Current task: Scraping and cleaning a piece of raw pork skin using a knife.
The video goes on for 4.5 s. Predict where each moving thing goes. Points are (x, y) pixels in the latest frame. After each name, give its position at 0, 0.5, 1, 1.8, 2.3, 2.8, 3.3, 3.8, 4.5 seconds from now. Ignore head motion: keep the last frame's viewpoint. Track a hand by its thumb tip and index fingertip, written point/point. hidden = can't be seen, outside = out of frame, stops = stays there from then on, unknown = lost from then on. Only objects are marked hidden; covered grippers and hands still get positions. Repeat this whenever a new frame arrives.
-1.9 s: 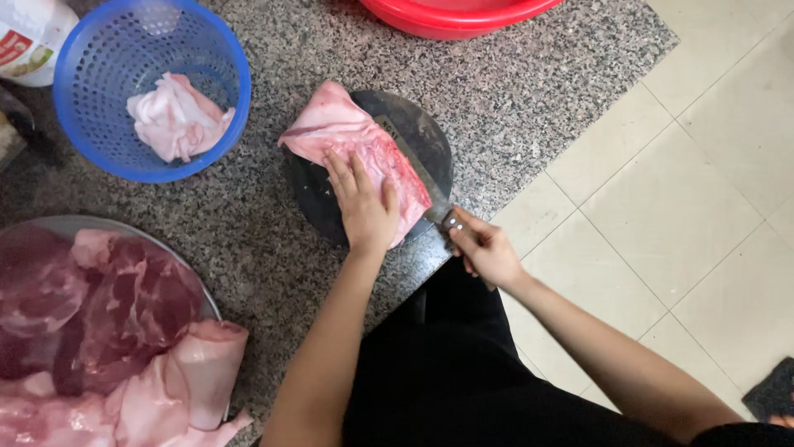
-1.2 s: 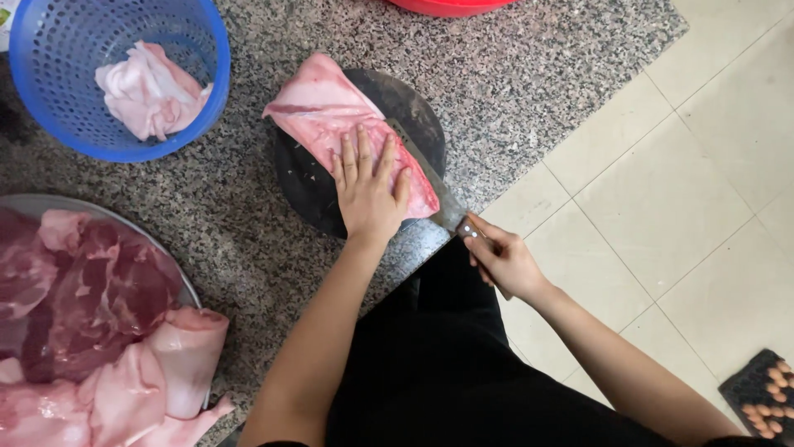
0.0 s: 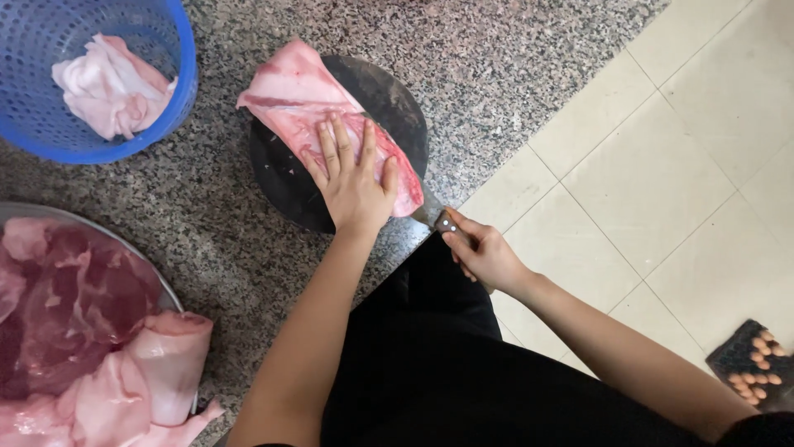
wooden-handled cleaver knife: (428, 209) (435, 226) (551, 232) (440, 158) (427, 149) (403, 165) (382, 153) (388, 173) (422, 217)
slab of raw pork skin: (331, 124) (327, 122) (324, 141) (339, 133) (348, 144) (340, 149) (334, 144) (336, 143) (343, 140)
left hand: (393, 160)/(369, 120) (384, 152)/(360, 115) (390, 185)/(413, 163) (362, 192)/(357, 185) (348, 137)/(319, 96) (346, 139)/(321, 97) (341, 140)/(313, 100) (346, 147)/(313, 108) (339, 139)/(301, 108)
right hand: (447, 240)/(441, 210) (477, 271)/(470, 242) (571, 274)/(560, 260) (463, 206)/(461, 184) (447, 196)/(448, 174) (437, 214)/(437, 178) (411, 195)/(410, 161) (416, 217)/(412, 184) (458, 252)/(447, 218)

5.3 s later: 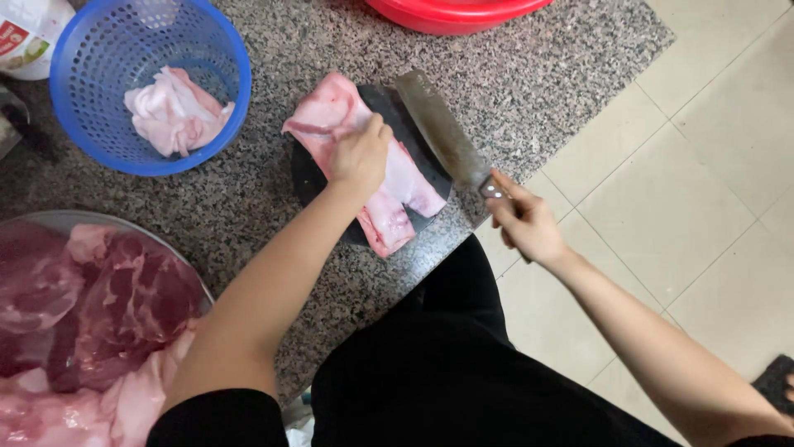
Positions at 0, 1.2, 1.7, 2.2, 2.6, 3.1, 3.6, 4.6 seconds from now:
wooden-handled cleaver knife: (464, 161) (366, 120) (403, 173) (477, 199) (436, 220) (462, 187) (465, 196) (489, 221)
left hand: (375, 150)/(378, 140) (327, 114)/(306, 94) (321, 119)/(302, 113) (375, 191)/(324, 182) (383, 207)/(333, 193) (399, 200)/(372, 194) (430, 204)/(396, 175) (417, 196)/(383, 175)
right hand: (492, 206)/(494, 171) (394, 158)/(393, 126) (432, 207)/(426, 177) (514, 235)/(504, 207) (466, 249)/(454, 221) (497, 219)/(492, 190) (500, 251)/(502, 225) (524, 256)/(513, 218)

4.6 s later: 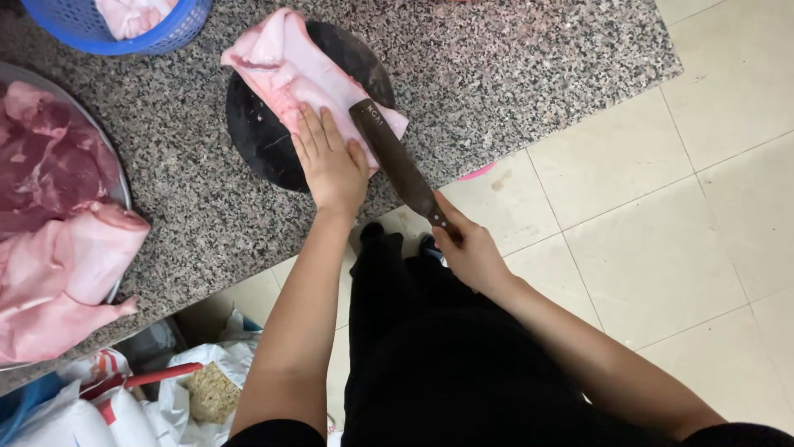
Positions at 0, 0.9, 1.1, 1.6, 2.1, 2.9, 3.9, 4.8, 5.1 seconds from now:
wooden-handled cleaver knife: (411, 186) (363, 114) (363, 118) (387, 169) (399, 200) (453, 171) (375, 169) (381, 194) (403, 225)
slab of raw pork skin: (316, 84) (317, 77) (314, 80) (311, 82) (318, 84) (323, 103) (314, 93) stops
left hand: (352, 142)/(320, 110) (356, 140)/(324, 104) (353, 139)/(320, 102) (348, 138)/(315, 103) (337, 138)/(299, 104) (341, 174)/(348, 150) (327, 150)/(302, 114) (326, 147)/(297, 118) (321, 147)/(295, 118)
right hand: (435, 232)/(437, 190) (392, 172)/(391, 131) (392, 177)/(390, 134) (409, 210)/(406, 172) (422, 245)/(419, 205) (483, 223)/(481, 179) (403, 212)/(401, 175) (410, 238)/(407, 202) (436, 265)/(425, 226)

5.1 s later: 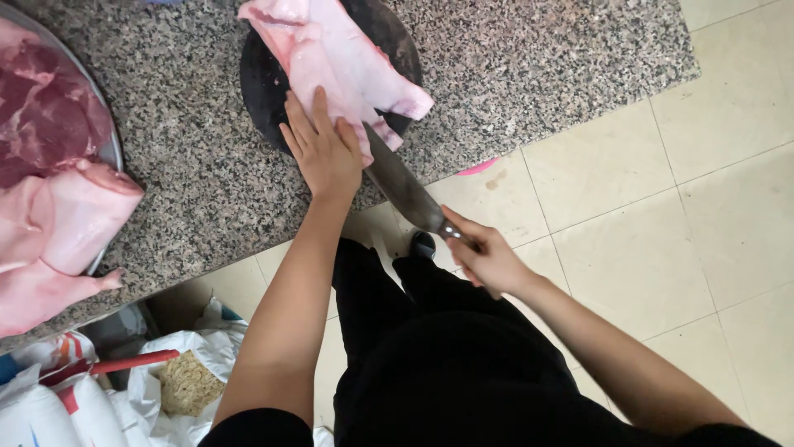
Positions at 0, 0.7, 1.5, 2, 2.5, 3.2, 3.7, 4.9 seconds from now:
wooden-handled cleaver knife: (418, 205) (422, 166) (368, 124) (361, 115) (386, 166) (480, 149) (488, 123) (503, 173)
slab of raw pork skin: (337, 68) (330, 92) (332, 70) (334, 67) (334, 62) (335, 69) (333, 62) (353, 102)
left hand: (342, 120)/(318, 88) (302, 161)/(291, 146) (298, 70)/(281, 72) (303, 70)/(289, 85) (296, 74)/(277, 83) (364, 142)/(330, 104) (335, 153)/(348, 130) (380, 212)/(382, 197)
right hand: (450, 246)/(440, 208) (452, 226)/(459, 179) (399, 179)/(402, 145) (385, 169)/(387, 133) (416, 213)/(413, 175) (510, 198)/(510, 167) (534, 155)/(518, 134) (539, 210)/(531, 182)

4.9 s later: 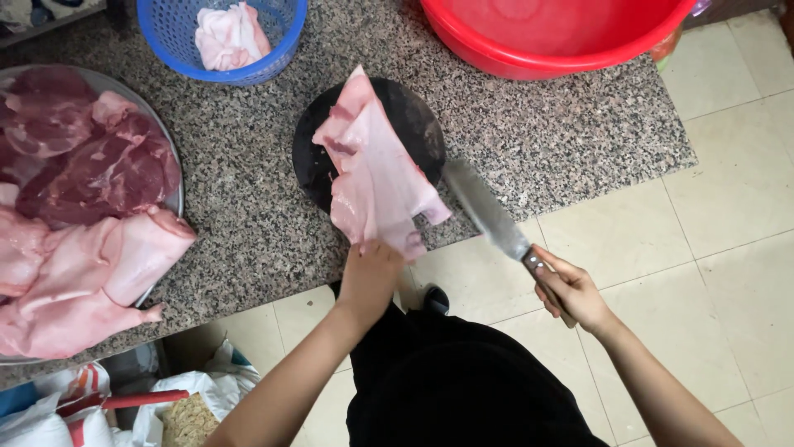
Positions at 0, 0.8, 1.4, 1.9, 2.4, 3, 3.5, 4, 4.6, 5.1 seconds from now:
wooden-handled cleaver knife: (506, 236) (431, 180) (406, 157) (380, 119) (397, 163) (430, 207) (431, 172) (406, 186) (389, 171) (394, 193)
slab of raw pork skin: (376, 171) (380, 178) (379, 182) (382, 185) (377, 182) (370, 177) (384, 180) (380, 181) (381, 187) (380, 189)
left hand: (394, 265)/(396, 252) (351, 118)/(336, 116) (351, 119)/(337, 120) (349, 119)/(335, 119) (347, 120)/(334, 122) (322, 134)/(313, 140) (372, 165)/(355, 147) (362, 170)/(350, 165) (364, 174)/(353, 169) (362, 175)/(350, 173)
right hand: (540, 271)/(533, 246) (458, 226)/(459, 197) (429, 197)/(430, 167) (407, 153)/(406, 126) (422, 200)/(418, 171) (466, 246)/(459, 217) (452, 236)/(462, 203) (433, 241)/(438, 208) (413, 224)/(417, 193) (421, 244)/(421, 212)

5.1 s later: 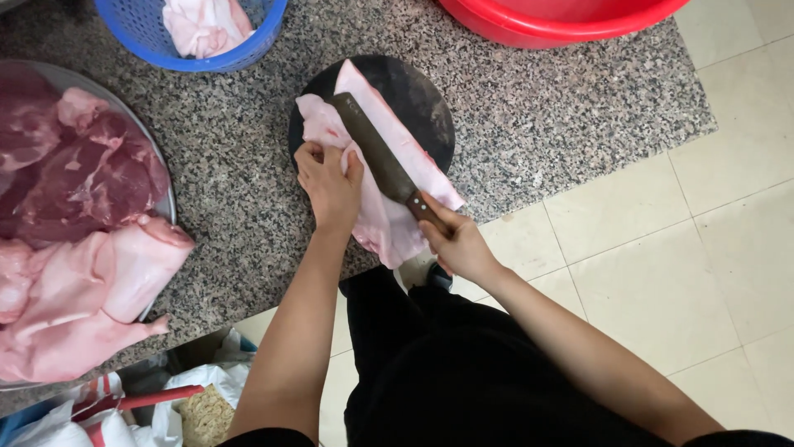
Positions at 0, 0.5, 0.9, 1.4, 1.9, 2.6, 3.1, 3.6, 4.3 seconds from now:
wooden-handled cleaver knife: (391, 176) (415, 214) (456, 217) (437, 189) (404, 179) (354, 146) (379, 185) (354, 157) (470, 194)
slab of raw pork skin: (375, 171) (380, 168) (372, 171) (367, 171) (366, 166) (358, 174) (357, 171) (359, 170) (365, 165)
left hand: (354, 157)/(342, 156) (351, 157)/(338, 155) (326, 188)/(313, 191) (353, 134)/(293, 104) (309, 122)/(295, 130) (291, 139)/(287, 145) (295, 147)/(290, 162) (298, 155)/(287, 171) (302, 188)/(283, 190)
right hand: (422, 229)/(420, 195) (452, 258)/(445, 224) (503, 263)/(494, 229) (471, 243)/(471, 207) (441, 234)/(441, 197) (389, 200)/(390, 165) (416, 240)/(416, 203) (389, 204)/(387, 170) (504, 249)/(506, 214)

